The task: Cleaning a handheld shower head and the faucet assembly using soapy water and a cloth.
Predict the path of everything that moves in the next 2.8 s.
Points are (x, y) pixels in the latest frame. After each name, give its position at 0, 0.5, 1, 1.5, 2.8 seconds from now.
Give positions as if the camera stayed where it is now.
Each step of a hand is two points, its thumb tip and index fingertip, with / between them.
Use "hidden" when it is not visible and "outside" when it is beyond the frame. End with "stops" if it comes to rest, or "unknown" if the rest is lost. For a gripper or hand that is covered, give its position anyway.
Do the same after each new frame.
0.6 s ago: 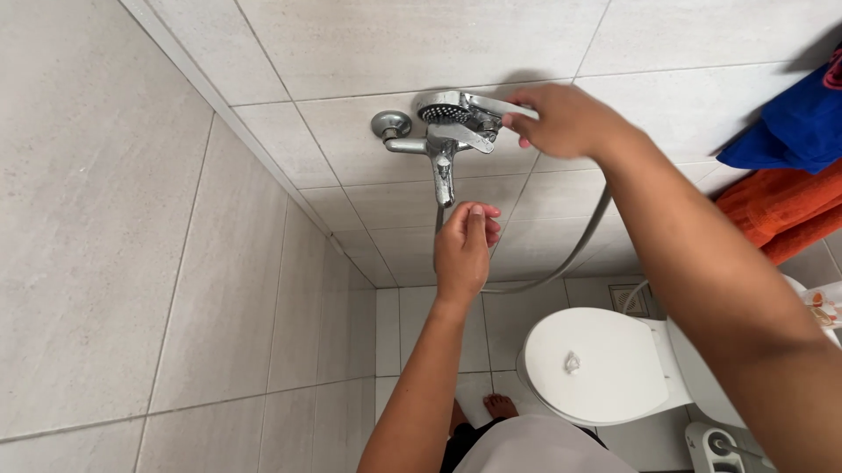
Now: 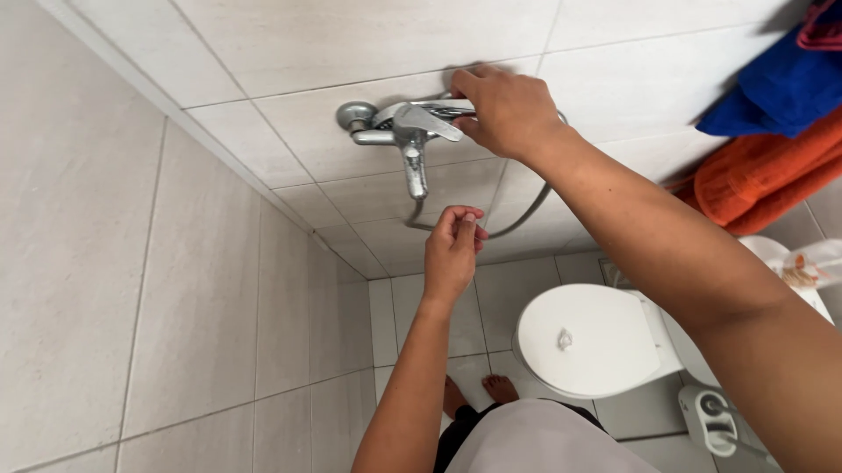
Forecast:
small white cloth: (564, 339) (564, 339) (564, 339) (564, 339) (395, 347)
left hand: (471, 214)/(482, 218) (494, 230)/(500, 230) (543, 303)/(543, 297) (526, 287)/(526, 284) (360, 326)/(367, 320)
right hand: (459, 125)/(466, 97) (520, 227)/(515, 219) (559, 318)/(550, 301) (553, 287)/(542, 275) (396, 305)/(386, 296)

